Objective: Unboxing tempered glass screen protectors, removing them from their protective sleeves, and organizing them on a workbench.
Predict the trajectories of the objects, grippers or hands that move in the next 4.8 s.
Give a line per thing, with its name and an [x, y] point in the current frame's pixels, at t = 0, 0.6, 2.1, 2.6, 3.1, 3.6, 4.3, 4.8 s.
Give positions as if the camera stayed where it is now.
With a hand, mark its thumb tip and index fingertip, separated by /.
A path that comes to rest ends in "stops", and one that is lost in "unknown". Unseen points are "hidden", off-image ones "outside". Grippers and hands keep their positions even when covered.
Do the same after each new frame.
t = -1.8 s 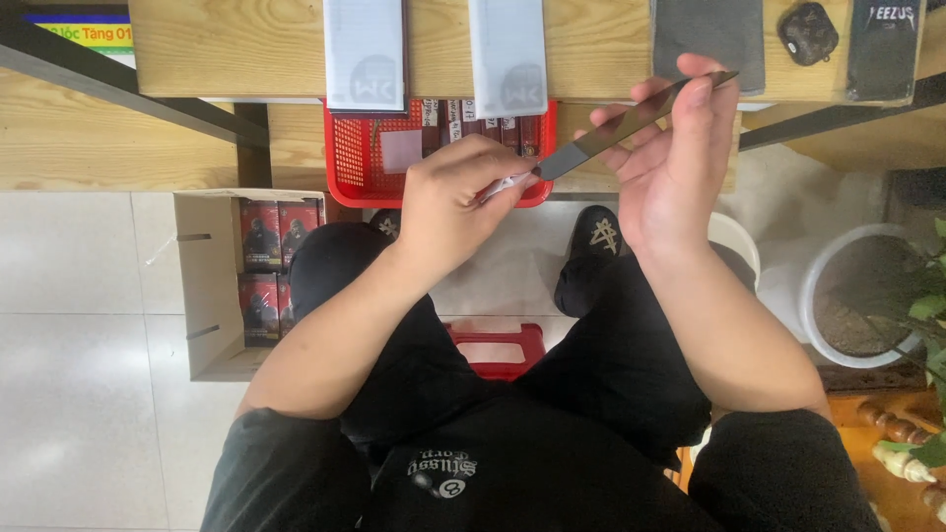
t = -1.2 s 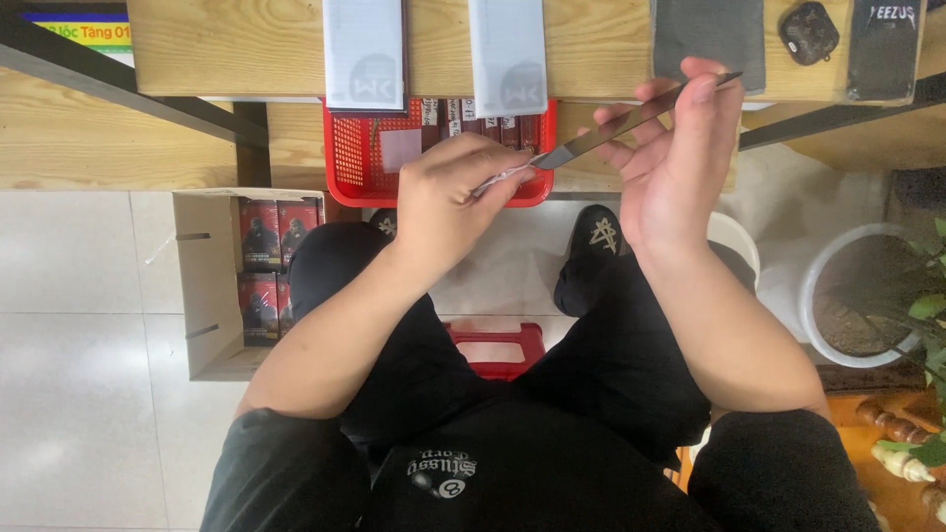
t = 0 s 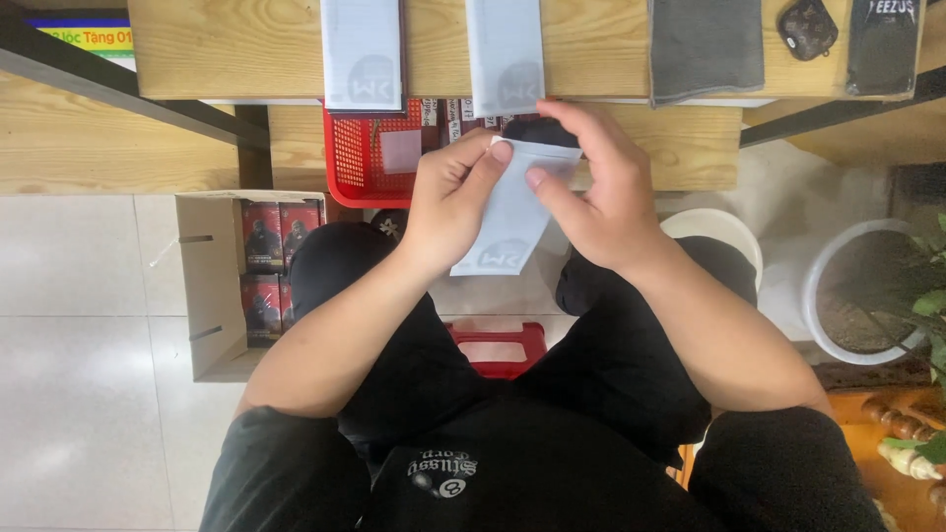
white protective sleeve: [513, 208] [511, 208] [517, 207] [477, 163] [469, 166] [531, 193] [524, 204] [459, 118]
left hand: [504, 143]/[495, 189] [490, 130]/[522, 154] [540, 163]/[539, 151] [458, 112]/[471, 126] [382, 83]/[426, 87] [523, 157]/[510, 155] [550, 182]/[526, 161] [464, 102]/[449, 47]
right hand: [536, 168]/[539, 109] [530, 173]/[534, 140] [537, 159]/[537, 151] [482, 254]/[473, 253] [481, 247]/[478, 263] [524, 167]/[516, 196] [554, 142]/[554, 168] [580, 106]/[576, 109]

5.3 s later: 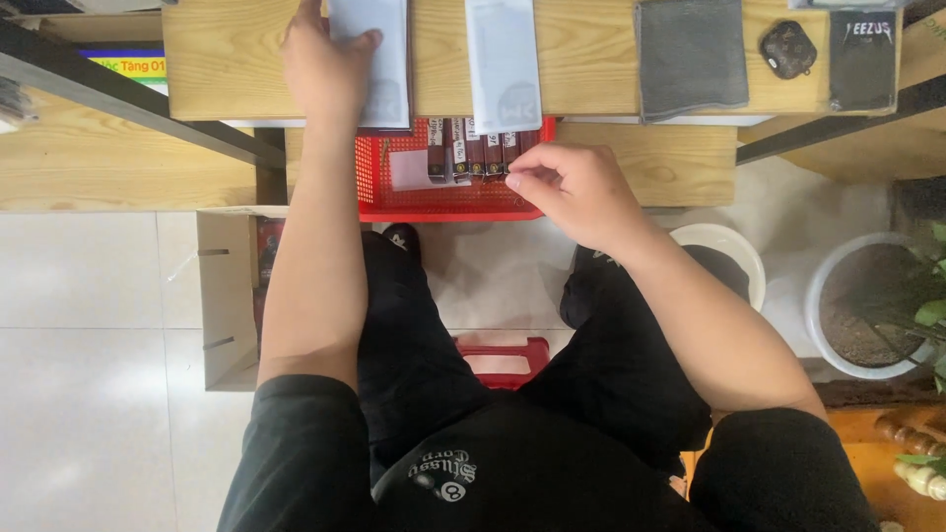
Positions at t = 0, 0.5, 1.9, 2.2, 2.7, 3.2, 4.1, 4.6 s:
white protective sleeve: [375, 56] [381, 34] [368, 52] stops
white protective sleeve: [504, 64] [504, 64] [500, 65] [502, 71] [487, 134] [486, 154] [453, 124] [470, 149]
black glass screen protector: hidden hidden hidden hidden hidden hidden [442, 13] [476, 27]
left hand: [377, 37]/outside [424, 54]/[352, 16] [495, 96]/[475, 59] [488, 90]/[462, 60] [474, 104]/[507, 91] [469, 111]/[532, 107] [397, 86]/[524, 123] [435, 109]/[529, 121]
right hand: [513, 180]/[509, 179] [508, 191]/[508, 182] [529, 86]/[536, 62] [539, 86]/[541, 65] [503, 200]/[502, 223] [476, 223]/[483, 221] [498, 202]/[497, 193] [555, 129]/[555, 127]

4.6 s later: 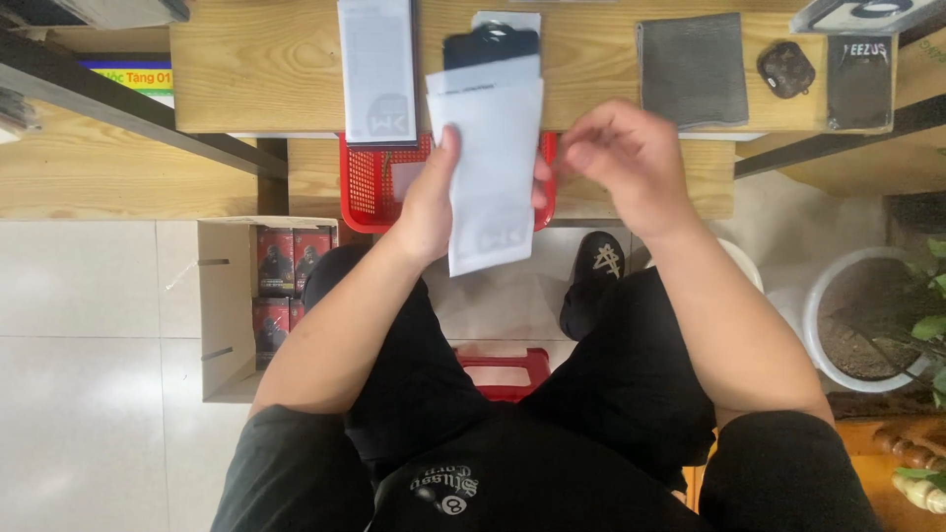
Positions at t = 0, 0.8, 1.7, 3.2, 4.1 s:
white protective sleeve: [488, 171] [553, 274] [565, 294] [469, 213] [395, 109]
black glass screen protector: [489, 49] [597, 170] [662, 126] [500, 209] [446, 169]
left hand: [448, 128]/[540, 139] [547, 241]/[615, 248] [562, 259]/[625, 266] [453, 159]/[541, 167] [384, 123]/[478, 130]
right hand: [564, 148]/[564, 145] [661, 136]/[597, 113] [769, 26]/[702, 34] [538, 212]/[504, 136] [484, 330]/[427, 271]

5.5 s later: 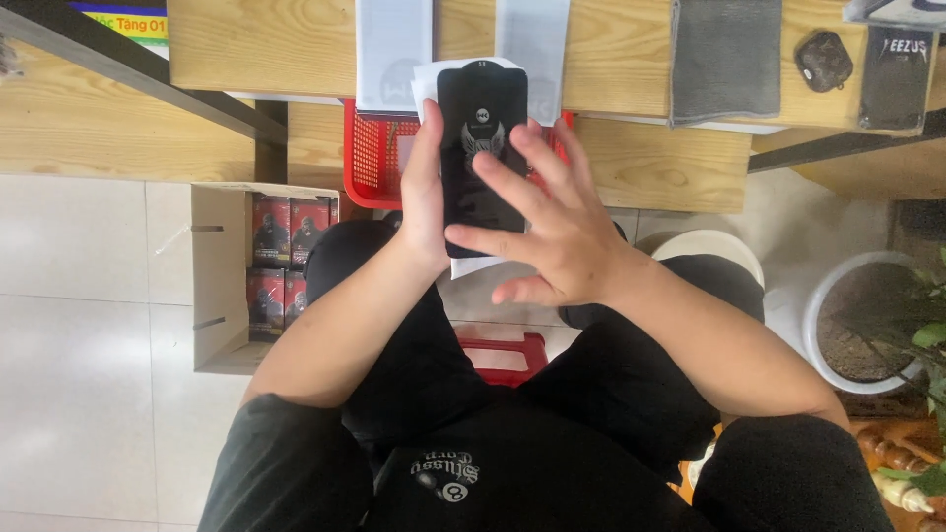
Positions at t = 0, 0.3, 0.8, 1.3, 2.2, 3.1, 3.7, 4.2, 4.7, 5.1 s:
white protective sleeve: [439, 163] [468, 119] [462, 111] [449, 168] [502, 144] [440, 171] [395, 159] [410, 175] [413, 199] [438, 176]
black glass screen protector: [483, 160] [517, 187] [510, 179] [494, 167] [533, 209] [479, 144] [410, 105] [431, 112] [424, 113] [459, 125]
left hand: [424, 101]/[520, 111] [472, 126]/[553, 154] [462, 120]/[544, 151] [431, 109]/[528, 105] [502, 157]/[571, 167] [418, 96]/[500, 74] [330, 63]/[422, 34] [348, 70]/[452, 59] [342, 72]/[391, 21] [393, 79]/[421, 24]
right hand: [498, 301]/[448, 234] [544, 225]/[499, 149] [555, 230]/[534, 128] [498, 291]/[444, 224] [564, 209]/[541, 106] [542, 217]/[521, 122] [520, 271]/[477, 191] [520, 271]/[480, 194] [532, 269]/[501, 180] [513, 301]/[469, 225]

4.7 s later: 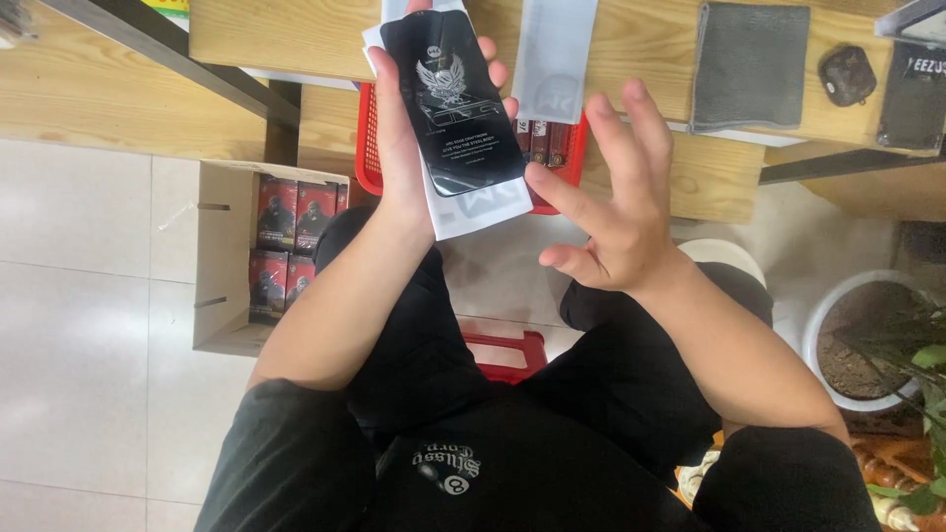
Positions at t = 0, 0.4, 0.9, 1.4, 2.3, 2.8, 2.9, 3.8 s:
white protective sleeve: [435, 188] [461, 166] [520, 183] [539, 171] [507, 150] [521, 149] [525, 148] [539, 155]
black glass screen protector: [452, 100] [486, 115] [556, 160] [575, 175] [643, 138] stops
left hand: [373, 53]/[426, 4] [426, 64]/[454, 10] [540, 157]/[571, 72] [597, 209]/[590, 93] [503, 109]/[528, 56] [514, 109]/[543, 114] [519, 109]/[546, 114] [542, 123]/[542, 131]
right hand: [553, 265]/[527, 173] [533, 295]/[491, 216] [575, 240]/[529, 163] [616, 178]/[601, 89] [733, 84]/[622, 60] [733, 105]/[632, 63] [731, 108]/[631, 63] [733, 93]/[637, 57]

